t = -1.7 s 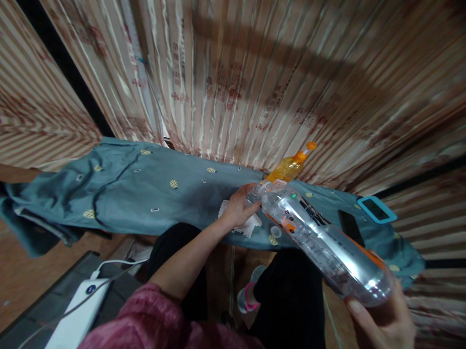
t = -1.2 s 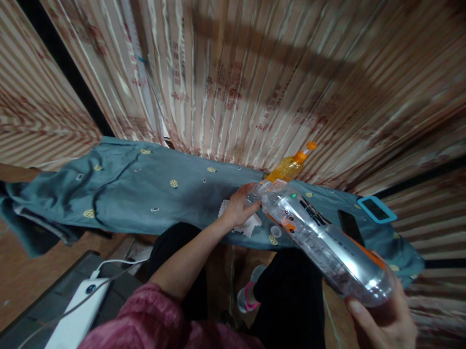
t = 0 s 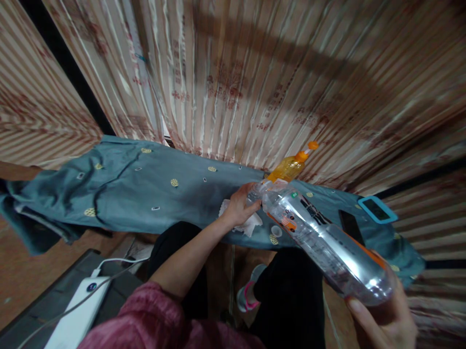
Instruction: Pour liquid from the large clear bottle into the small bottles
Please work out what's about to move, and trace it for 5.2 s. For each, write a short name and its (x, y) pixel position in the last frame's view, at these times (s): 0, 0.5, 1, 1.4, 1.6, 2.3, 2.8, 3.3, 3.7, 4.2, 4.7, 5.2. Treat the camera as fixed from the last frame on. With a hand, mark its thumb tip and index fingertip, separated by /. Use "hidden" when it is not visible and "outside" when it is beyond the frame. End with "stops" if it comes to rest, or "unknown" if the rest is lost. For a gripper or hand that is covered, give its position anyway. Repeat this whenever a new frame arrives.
large clear plastic bottle with silver and orange label: (327, 244) (327, 244) (327, 244) (323, 245) (319, 243) (309, 241) (307, 239) (308, 242) (306, 241) (308, 243) (312, 245) (312, 244)
left hand: (264, 202)/(261, 188) (264, 202)/(261, 188) (263, 202)/(260, 188) (264, 202)/(259, 187) (264, 202)/(259, 187) (259, 204)/(251, 180) (259, 202)/(253, 182) (257, 203)/(249, 180) (257, 203)/(249, 180) (259, 202)/(251, 187) stops
right hand: (342, 285)/(371, 256) (340, 286)/(368, 257) (341, 284)/(370, 256) (336, 285)/(366, 256) (335, 286)/(362, 256) (327, 284)/(352, 254) (324, 282)/(348, 253) (324, 286)/(347, 258) (324, 289)/(349, 261) (327, 290)/(351, 260) (331, 291)/(350, 263) (330, 293)/(359, 265)

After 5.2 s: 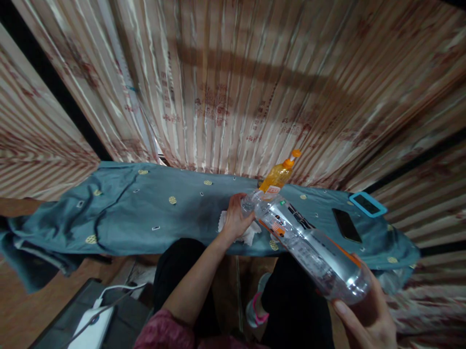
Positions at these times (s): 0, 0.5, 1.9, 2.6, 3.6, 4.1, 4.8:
right hand: (330, 293)/(354, 262) (329, 293)/(359, 262) (330, 287)/(356, 255) (326, 285)/(354, 254) stops

